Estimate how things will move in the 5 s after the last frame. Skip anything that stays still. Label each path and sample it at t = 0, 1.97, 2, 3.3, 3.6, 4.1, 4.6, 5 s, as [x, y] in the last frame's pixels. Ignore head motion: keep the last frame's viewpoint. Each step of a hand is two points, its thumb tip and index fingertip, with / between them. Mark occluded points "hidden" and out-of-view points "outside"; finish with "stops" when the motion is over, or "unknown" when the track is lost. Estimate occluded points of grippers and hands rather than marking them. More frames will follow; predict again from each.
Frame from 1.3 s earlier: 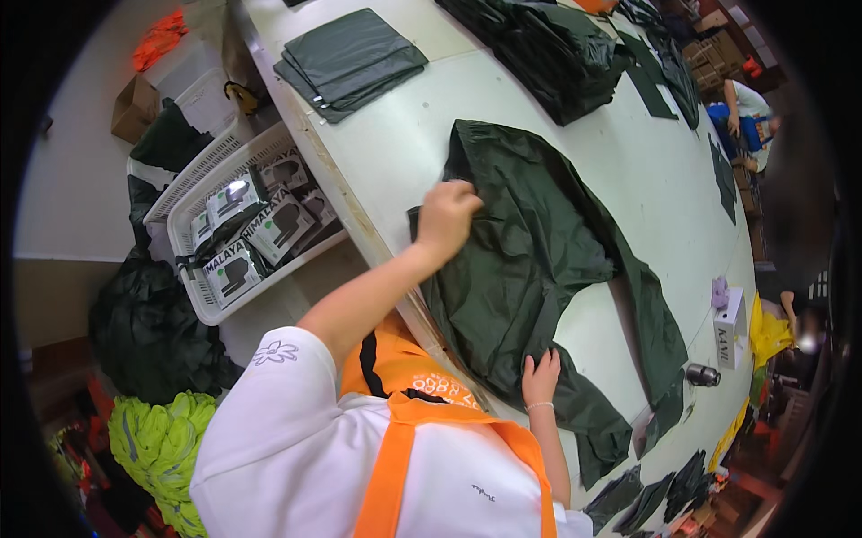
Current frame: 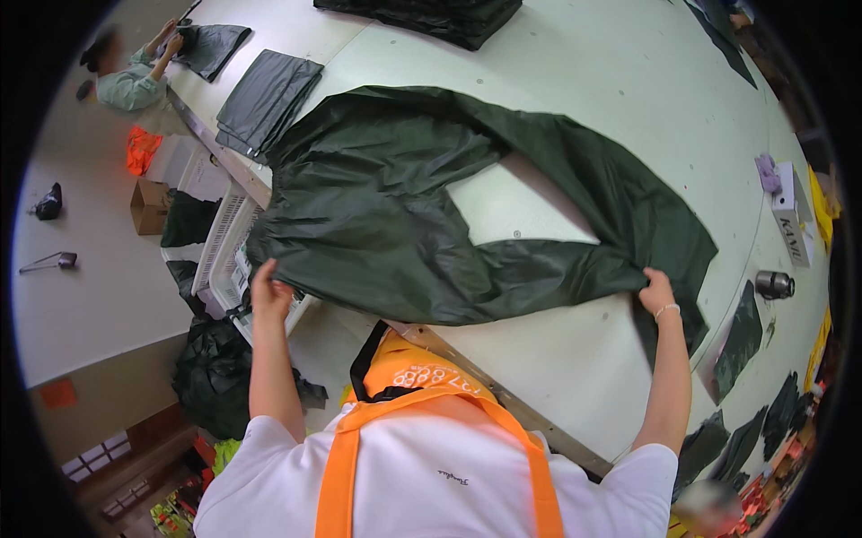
dark green rain pants: [431, 202] [451, 240] [453, 240] [443, 209] [446, 204] [492, 209] [526, 235] [550, 271]
small pink thread snips: hidden [466, 118] [464, 117] [367, 237] [421, 255] [663, 435] [658, 444] [658, 444]
left hand: [266, 265]/[275, 261] [439, 141]/[450, 150] [441, 129]/[452, 139] [299, 215]/[316, 214] [297, 211]/[316, 207] [349, 223]/[319, 195] [397, 211]/[410, 182] [392, 221]/[413, 180]
right hand: [647, 285]/[644, 272] [476, 134]/[476, 125] [475, 136]/[474, 128] [375, 245]/[382, 256] [435, 260]/[445, 246] [658, 436]/[666, 434] [694, 369]/[689, 376] [723, 387]/[721, 390]

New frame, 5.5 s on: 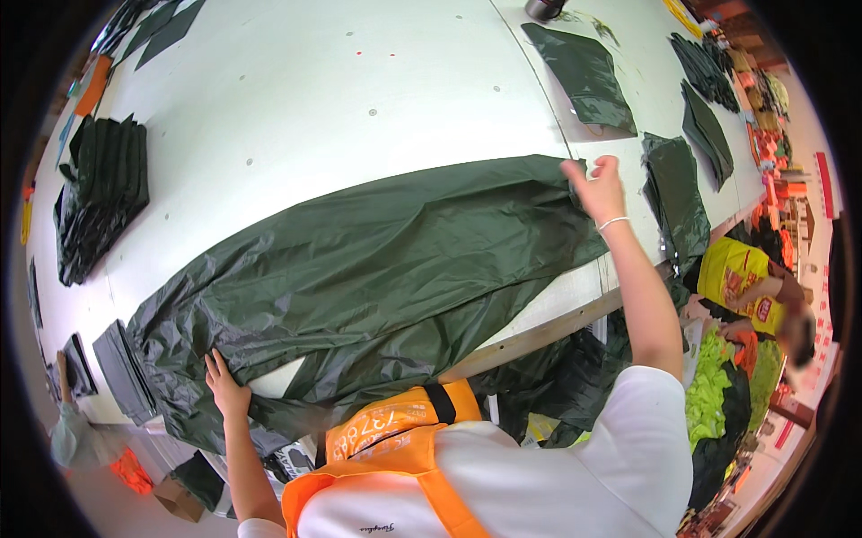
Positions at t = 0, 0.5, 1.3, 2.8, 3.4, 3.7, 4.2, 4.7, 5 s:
dark green rain pants: [357, 289] [372, 284] [370, 268] [363, 250] [319, 249] [297, 294] [349, 254] [293, 301] [255, 336]
left hand: [239, 388]/[212, 349] [240, 389]/[213, 349] [241, 390]/[215, 350] [243, 380]/[216, 340] [250, 353]/[217, 322] [209, 433]/[215, 442] [188, 434]/[190, 418] [185, 437]/[178, 409] [158, 441]/[154, 426]
right hand: [570, 169]/[592, 168] [598, 159]/[612, 158] [615, 118]/[611, 126] [576, 169]/[591, 162] [619, 172]/[618, 175] [565, 257]/[574, 239] [659, 231]/[629, 225] [554, 285]/[567, 262] [703, 221]/[683, 207]

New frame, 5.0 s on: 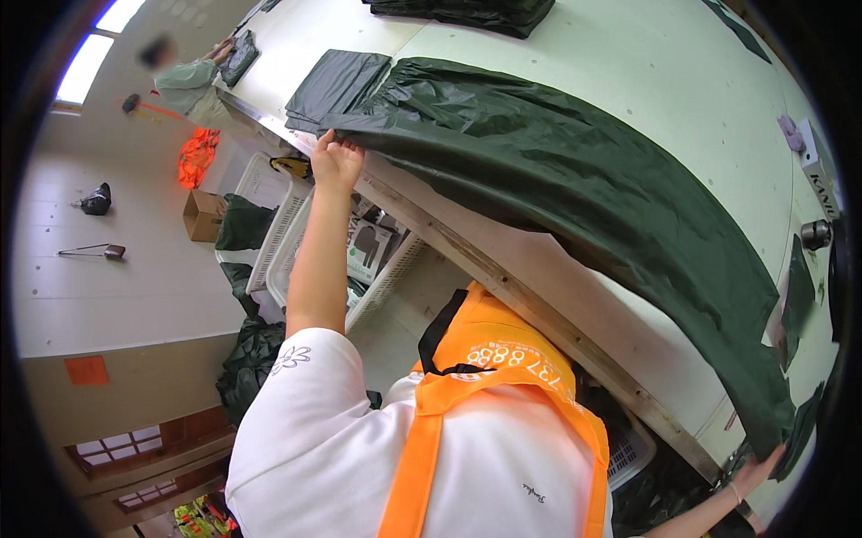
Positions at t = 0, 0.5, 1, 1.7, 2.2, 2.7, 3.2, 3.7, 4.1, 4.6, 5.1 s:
dark green rain pants: [579, 182] [571, 253] [592, 215] [583, 223] [559, 223] [545, 228] [529, 264] [559, 251] [555, 264] stops
left hand: [328, 132]/[342, 123] [305, 90]/[315, 85] [504, 194]/[507, 155] [455, 178]/[465, 150] [439, 200]/[436, 164] [427, 72]/[419, 79] [374, 73]/[402, 96] [420, 79]/[418, 94] [502, 173]/[517, 142] [499, 224]/[524, 192] [467, 219]/[491, 185]

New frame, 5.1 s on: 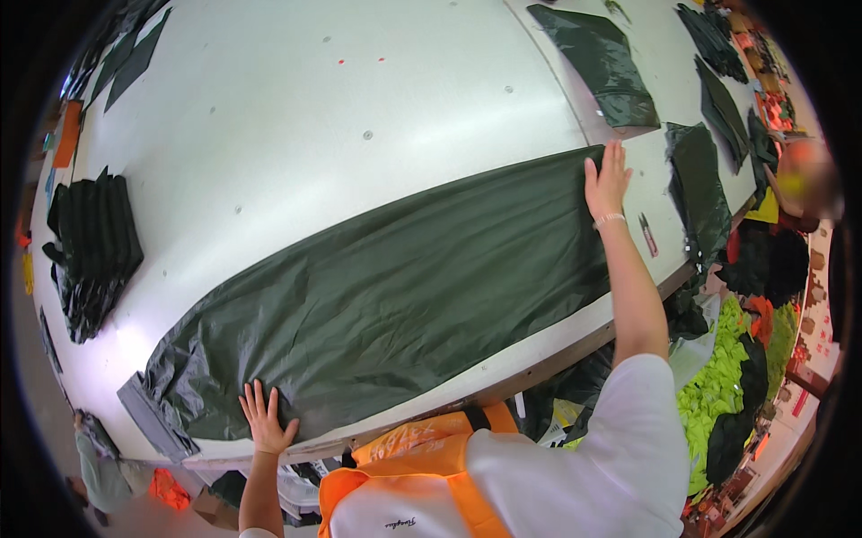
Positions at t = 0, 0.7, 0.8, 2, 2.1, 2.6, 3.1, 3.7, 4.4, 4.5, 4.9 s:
dark green rain pants: [391, 296] [362, 271] [371, 309] [352, 323] [356, 314] [392, 315] [392, 315] [382, 294] [272, 266] [302, 289] [312, 294]
left hand: [295, 421]/[272, 388] [228, 426]/[221, 400] [237, 452]/[237, 429] [203, 451]/[189, 439] [193, 434]/[191, 428] [255, 416]/[229, 399] [257, 403]/[228, 382] [379, 351]/[354, 313] [152, 416]/[175, 394] [145, 418]/[168, 396] [156, 400]/[166, 400]
right hand: [587, 162]/[608, 141] [565, 275]/[541, 254] [585, 298]/[569, 284] [281, 396]/[254, 377] [281, 397]/[253, 378] [272, 402]/[247, 382] [548, 267]/[561, 233] [556, 283]/[570, 272] [198, 433]/[160, 440] [221, 424]/[200, 426] [280, 399]/[274, 384]

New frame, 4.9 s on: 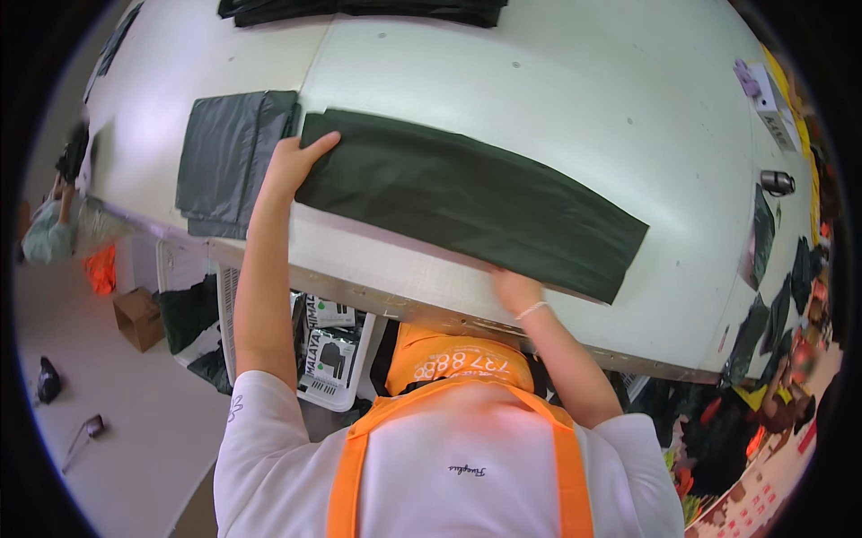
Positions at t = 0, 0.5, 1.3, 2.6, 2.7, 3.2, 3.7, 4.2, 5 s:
dark green rain pants: [471, 195] [463, 212] [479, 193] [523, 218] [527, 223] [539, 235] [590, 278] [594, 245] hidden
folded dark green rain jacket: outside outside outside outside outside outside [462, 194] [463, 194] [459, 173]
left hand: [336, 135]/[326, 150] [344, 144]/[313, 131] [516, 197]/[517, 163] [496, 23]/outside outside outside [487, 294]/[496, 262] [448, 239]/[437, 206] [464, 292]/[481, 271]
right hand: [494, 262]/[497, 244] [604, 276]/[610, 248] [602, 257]/[596, 251] [562, 177]/[560, 179] [566, 180]/[564, 183] [590, 194]/[587, 195] [631, 254]/[624, 255] [633, 242]/[624, 218] [444, 130]/[458, 132]

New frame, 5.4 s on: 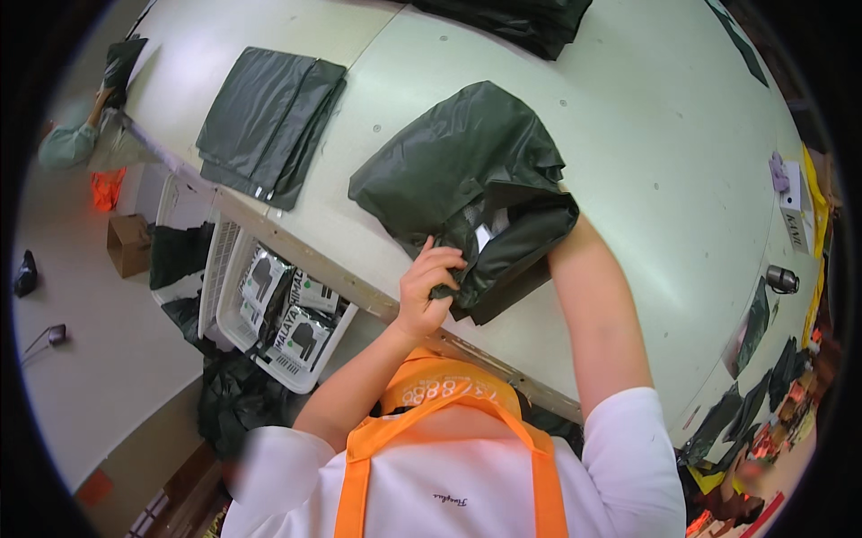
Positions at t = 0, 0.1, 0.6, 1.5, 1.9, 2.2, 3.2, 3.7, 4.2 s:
folded dark green rain jacket: [465, 195] [472, 200] [481, 241] [485, 291] [489, 305] [490, 299] [485, 176] [455, 147] [618, 300]
flat dark green pouch: [271, 121] [271, 121] [271, 121] [271, 121] [271, 121] [271, 121] [271, 121] [267, 118] [473, 195]
left hand: [445, 294]/[448, 287] [451, 290]/[451, 286] [460, 271]/[402, 220] [456, 314]/[415, 293] [459, 321]/[422, 296] [445, 343]/[419, 318] [483, 253]/[476, 230] [306, 142]/[292, 125] [499, 282]/[500, 254]
right hand: [526, 126]/[492, 151] [564, 110]/[520, 138] [526, 250]/[555, 213] unknown

